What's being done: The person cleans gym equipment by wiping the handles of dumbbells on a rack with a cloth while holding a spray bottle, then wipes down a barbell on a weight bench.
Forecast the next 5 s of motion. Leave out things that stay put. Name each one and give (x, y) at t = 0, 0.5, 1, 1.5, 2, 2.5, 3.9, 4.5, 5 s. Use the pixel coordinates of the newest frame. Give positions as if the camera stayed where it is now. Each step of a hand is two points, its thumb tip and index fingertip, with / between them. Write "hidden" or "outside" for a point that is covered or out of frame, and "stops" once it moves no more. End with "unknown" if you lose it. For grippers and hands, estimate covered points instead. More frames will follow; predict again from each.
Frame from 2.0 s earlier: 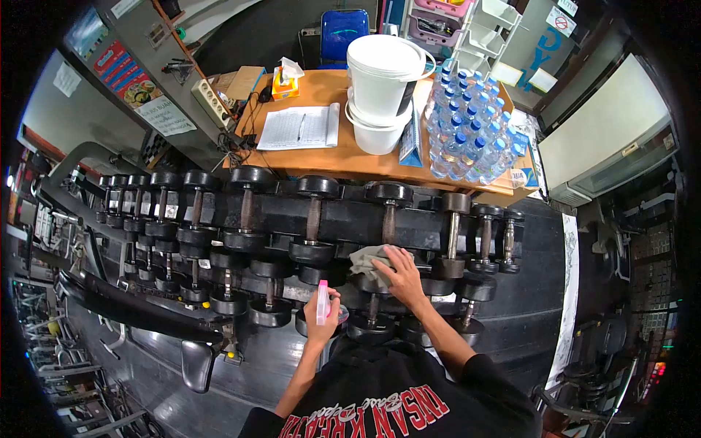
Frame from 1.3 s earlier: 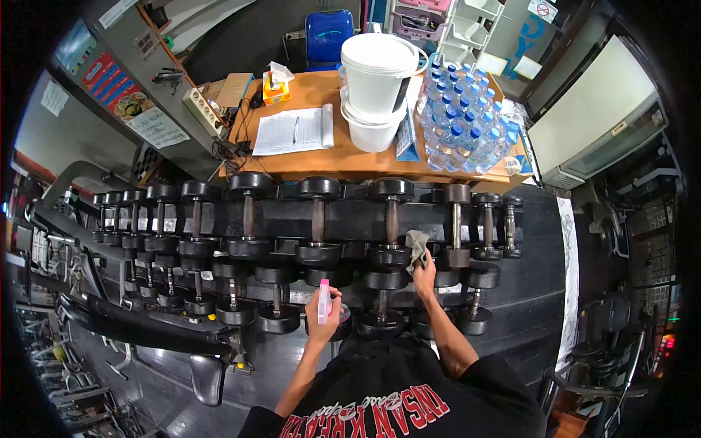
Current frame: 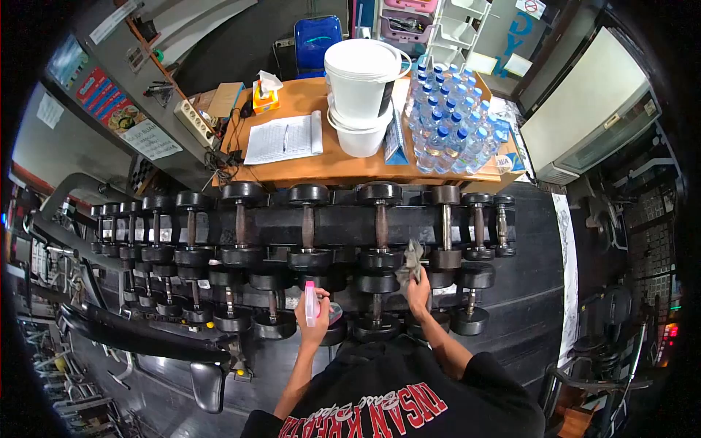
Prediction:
gray cleaning cloth: (411, 261) (392, 272) (388, 281) (358, 269) (414, 274) (443, 267) (442, 347) (426, 323) (360, 282)
clear spray bottle with pink nozzle: (313, 306) (317, 309) (323, 303) (318, 318) (325, 314) (340, 317) (372, 406) (394, 366) (386, 351)
left hand: (326, 295)/(325, 292) (330, 299)/(328, 295) (337, 293)/(335, 289) (332, 306)/(329, 301) (339, 305)/(334, 299) (360, 319)/(345, 299) (384, 394)/(375, 395) (404, 357)/(400, 356) (393, 340)/(390, 340)
right hand: (411, 269)/(415, 261) (400, 257)/(392, 252) (393, 272)/(386, 272) (369, 261)/(359, 255) (422, 264)/(416, 258) (460, 262)/(447, 251) (463, 328)/(440, 332) (430, 316)/(423, 314) (357, 289)/(348, 282)

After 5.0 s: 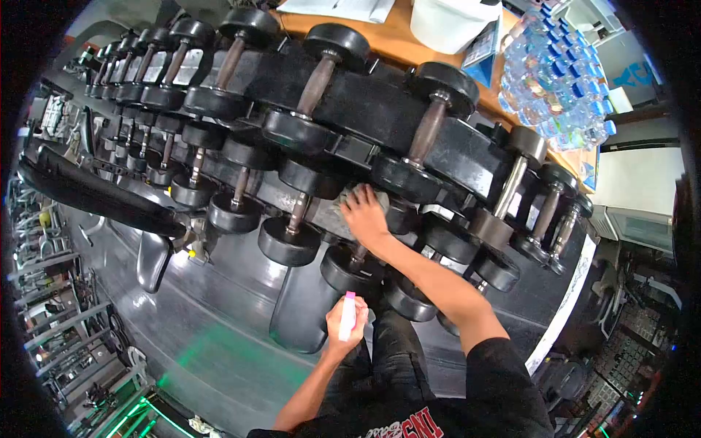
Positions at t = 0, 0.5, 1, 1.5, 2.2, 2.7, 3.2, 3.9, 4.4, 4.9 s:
gray cleaning cloth: (359, 200) (358, 209) (420, 220) (361, 195) (418, 222) (367, 202) (359, 210) hidden hidden hidden
clear spray bottle with pink nozzle: (348, 316) (339, 305) (334, 300) (339, 301) (354, 287) (364, 299) (357, 296) (360, 299) (366, 297) (360, 287)
left hand: (365, 305)/(361, 303) (357, 296)/(353, 294) (351, 293)/(347, 290) (360, 292)/(357, 289) (363, 274)/(365, 270) (375, 285)/(374, 280) (370, 280)/(368, 278) (372, 286)/(369, 282) (377, 290)/(375, 280) (369, 276)/(367, 269)
right hand: (351, 208)/(343, 193) (375, 223)/(365, 203) (417, 215)/(422, 214) (343, 207)/(342, 196) (402, 229)/(416, 215) (352, 209)/(350, 198) (381, 222)/(374, 200) (417, 205)/(421, 204) (417, 206)/(421, 205) (412, 193)/(417, 190)

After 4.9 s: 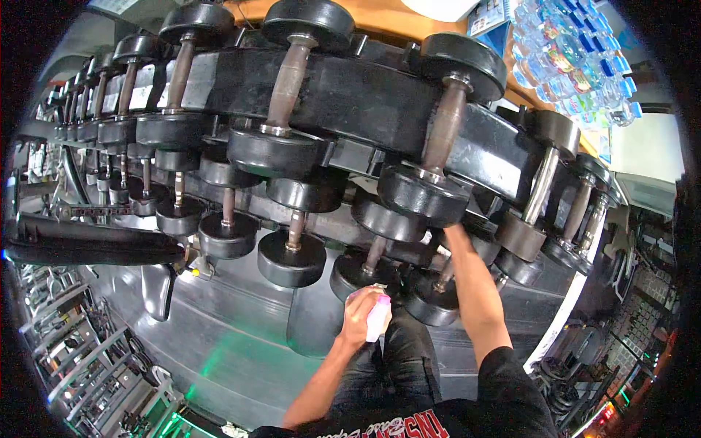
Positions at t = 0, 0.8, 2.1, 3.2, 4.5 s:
gray cleaning cloth: hidden hidden (353, 200) (409, 246) (391, 250)
clear spray bottle with pink nozzle: (377, 315) (378, 317) (382, 323) (376, 330) (348, 356)
left hand: (385, 299)/(382, 295) (385, 302)/(381, 298) (391, 308)/(386, 303) (386, 313)/(380, 312) (357, 339)/(351, 341)
right hand: (422, 189)/(427, 185) (418, 178)/(424, 174) (382, 195)/(381, 183) (423, 238)/(419, 233) (408, 248)/(396, 236)

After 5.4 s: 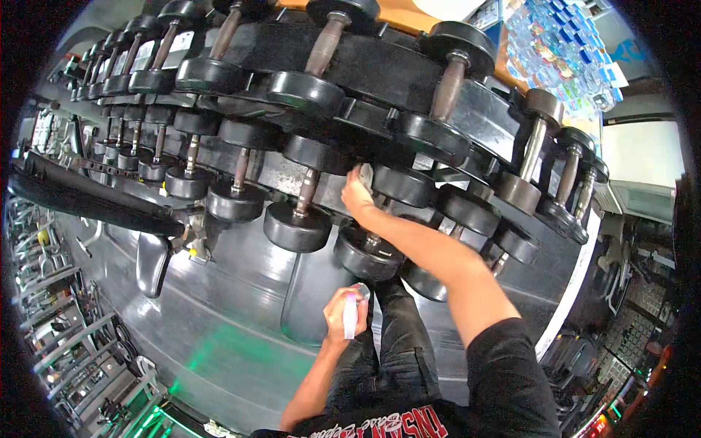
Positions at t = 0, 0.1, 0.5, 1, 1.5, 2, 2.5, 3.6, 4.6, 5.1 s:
gray cleaning cloth: (365, 177) (364, 177) (383, 196) (373, 225) (367, 240) (379, 217) (373, 215) (381, 238) (345, 227) (392, 234)
clear spray bottle with pink nozzle: (350, 314) (354, 314) (350, 316) (348, 316) (356, 314) (349, 310) (354, 290) (370, 291) (364, 291) (370, 293)
left hand: (363, 296)/(360, 294) (364, 296)/(362, 295) (362, 298)/(359, 298) (360, 298)/(355, 299) (369, 297)/(364, 298) (361, 290)/(357, 292) (368, 270)/(364, 272) (381, 272)/(375, 271) (375, 272)/(370, 272) (381, 273)/(376, 273)
right hand: (352, 195)/(353, 183) (353, 198)/(356, 186) (397, 209)/(380, 197) (398, 238)/(383, 220) (381, 246)/(378, 236) (371, 235)/(363, 225) (398, 234)/(386, 215) (394, 244)/(387, 235) (358, 237)/(353, 229) (391, 237)/(389, 231)

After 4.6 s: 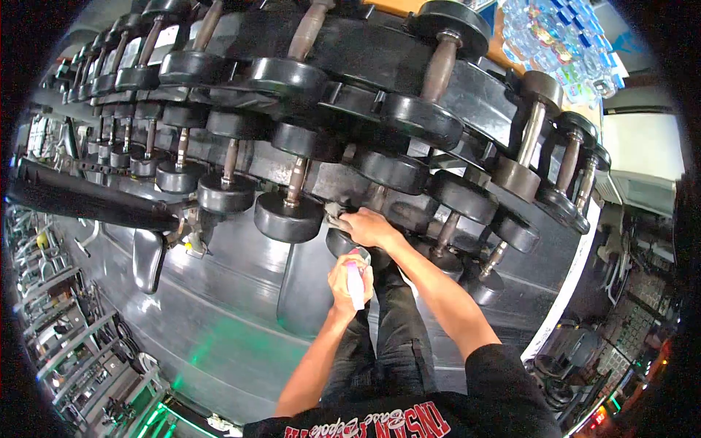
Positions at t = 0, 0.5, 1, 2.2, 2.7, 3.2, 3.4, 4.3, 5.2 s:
gray cleaning cloth: (336, 216) (386, 222) (394, 241) (378, 234) (322, 221) (404, 254) (438, 284) (446, 404) (379, 410)
clear spray bottle with pink nozzle: (355, 283) (361, 284) (362, 286) (349, 320) (341, 325) (347, 345) (355, 372) outside outside
left hand: (367, 263)/(361, 263) (372, 264)/(367, 263) (372, 265)/(367, 266) (363, 301)/(358, 302) (353, 307)/(350, 308) (361, 331)/(359, 330) (367, 359)/(365, 358) outside outside
right hand: (350, 226)/(344, 218) (385, 225)/(383, 219) (400, 242)/(386, 234) (387, 238)/(388, 230) (326, 217)/(331, 213) (409, 253)/(411, 241) (446, 278)/(443, 265) (475, 403)/(460, 392) (398, 407)/(385, 405)

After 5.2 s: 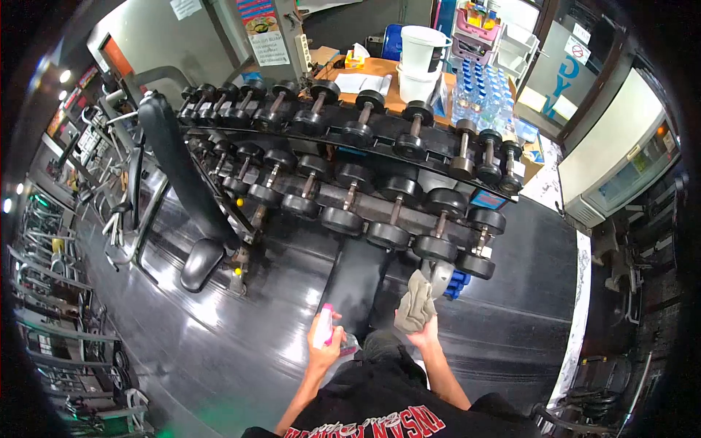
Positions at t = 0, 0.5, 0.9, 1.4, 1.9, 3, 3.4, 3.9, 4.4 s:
gray cleaning cloth: (416, 303) (417, 257) (411, 240) (372, 231) (408, 231) (389, 228) (401, 260) (391, 258) (379, 259)
clear spray bottle with pink nozzle: (325, 327) (344, 265) (353, 249) (339, 256) (342, 254) (350, 254) (342, 253) (332, 261) (337, 252)
left hand: (339, 324)/(332, 308) (358, 263)/(354, 252) (364, 249)/(364, 245) (349, 256)/(349, 253) (352, 254)/(353, 250) (361, 253)/(360, 252) (354, 253)/(353, 250) (342, 262)/(343, 258) (350, 254)/(349, 250)
right hand: (430, 296)/(419, 290) (428, 251)/(419, 247) (410, 241)/(417, 235) (362, 240)/(363, 234) (404, 237)/(410, 234) (392, 237)/(390, 225) (403, 256)/(409, 260) (401, 252)/(397, 247) (389, 256)/(384, 255)

